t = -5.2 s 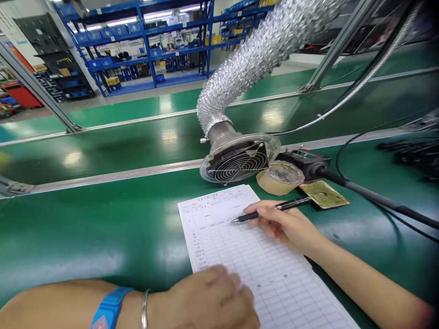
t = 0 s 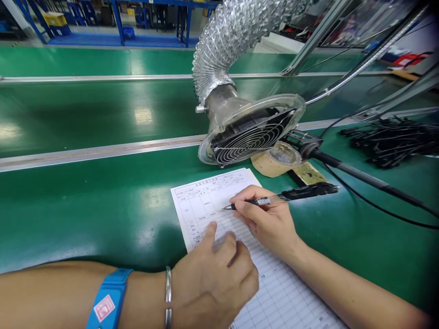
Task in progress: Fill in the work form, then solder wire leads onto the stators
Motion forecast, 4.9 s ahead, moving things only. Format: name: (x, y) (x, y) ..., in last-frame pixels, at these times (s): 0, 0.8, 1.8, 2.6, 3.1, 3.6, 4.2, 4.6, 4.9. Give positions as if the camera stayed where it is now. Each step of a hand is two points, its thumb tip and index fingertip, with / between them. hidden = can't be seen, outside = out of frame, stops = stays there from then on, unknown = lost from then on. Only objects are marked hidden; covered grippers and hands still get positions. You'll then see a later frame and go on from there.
black ballpoint pen: (276, 199) (332, 186) (267, 206) (270, 206) (274, 206) (286, 188) (291, 197) stops
left hand: (248, 300)/(252, 264) (252, 296)/(251, 265) (244, 298)/(252, 264) (243, 295)/(252, 264) (244, 295)/(252, 264) (249, 293)/(250, 264) (273, 275)/(266, 255) (271, 271)/(264, 256) (273, 276)/(265, 256)
right hand: (236, 203)/(236, 206) (264, 186)/(263, 185) (228, 214)/(226, 218) (231, 216)/(229, 219) (232, 214)/(231, 219) (247, 197)/(250, 201) (252, 205)/(250, 209) stops

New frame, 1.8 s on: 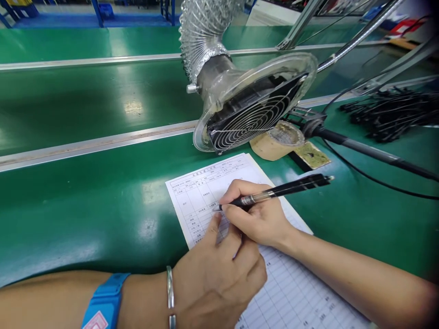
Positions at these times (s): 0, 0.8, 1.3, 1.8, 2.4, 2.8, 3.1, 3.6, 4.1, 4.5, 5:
black ballpoint pen: (271, 193) (274, 193) (278, 192) (290, 171) (296, 180) (295, 184) (296, 184) (302, 183) stops
left hand: (249, 289)/(255, 253) (249, 287)/(255, 253) (249, 286)/(256, 253) (255, 284)/(254, 253) (278, 263)/(270, 243) (276, 259)/(268, 243) (278, 264)/(268, 243) (276, 264)/(271, 244) (274, 266)/(269, 243) (277, 266)/(270, 243) (276, 270)/(270, 243)
right hand: (228, 205)/(227, 209) (231, 206)/(229, 210) (232, 204)/(232, 209) (248, 185)/(251, 189) (254, 192)/(251, 197) (252, 193)/(248, 198) (252, 194)/(249, 198) (254, 192)/(253, 198) (254, 192)/(253, 196) (255, 194)/(255, 197) (258, 190)/(255, 195)

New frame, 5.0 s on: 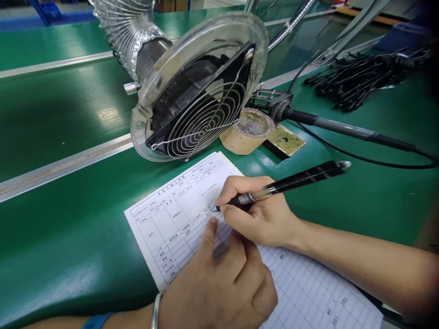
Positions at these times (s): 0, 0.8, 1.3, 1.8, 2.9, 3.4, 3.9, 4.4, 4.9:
black ballpoint pen: (276, 188) (279, 188) (280, 167) (284, 174) (261, 175) (250, 172) (276, 170) (284, 176) (288, 175)
right hand: (230, 205)/(227, 213) (233, 206)/(231, 214) (239, 188)/(238, 191) (241, 195)/(237, 200) (236, 198)/(234, 199) (226, 194)/(227, 192) (240, 194)/(232, 192) (242, 195)/(238, 199) (243, 194)/(239, 200)

